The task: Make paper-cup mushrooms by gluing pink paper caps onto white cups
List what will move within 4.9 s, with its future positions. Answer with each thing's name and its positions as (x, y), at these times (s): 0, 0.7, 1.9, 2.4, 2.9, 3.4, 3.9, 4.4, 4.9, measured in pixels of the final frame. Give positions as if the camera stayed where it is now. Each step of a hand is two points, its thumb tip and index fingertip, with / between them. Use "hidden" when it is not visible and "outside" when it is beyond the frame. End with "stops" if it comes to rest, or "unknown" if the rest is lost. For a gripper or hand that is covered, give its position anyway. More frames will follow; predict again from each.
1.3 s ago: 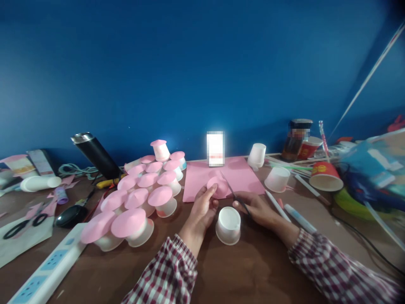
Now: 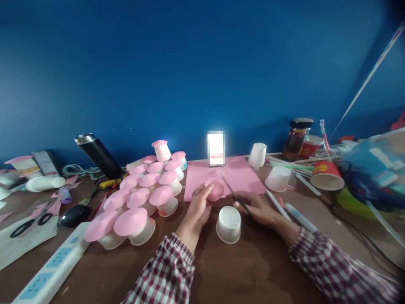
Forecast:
dark-handled scissors: (235, 197) (234, 198) (233, 198) (232, 198) (232, 198) (232, 197) (233, 197) (235, 193) (258, 195)
left hand: (215, 183)/(214, 187) (219, 184)/(219, 187) (218, 184)/(219, 185) (218, 184)/(219, 185) (218, 184)/(219, 184) (218, 186)/(217, 181) (218, 186)/(216, 181) (215, 184)/(215, 180) (209, 183)/(206, 184)
right hand: (232, 203)/(226, 201) (232, 204)/(226, 204) (231, 207)/(225, 204) (230, 207)/(225, 204) (230, 206)/(226, 204) (231, 205)/(229, 207) (230, 205)/(227, 205) (231, 202)/(230, 198) (265, 203)/(267, 199)

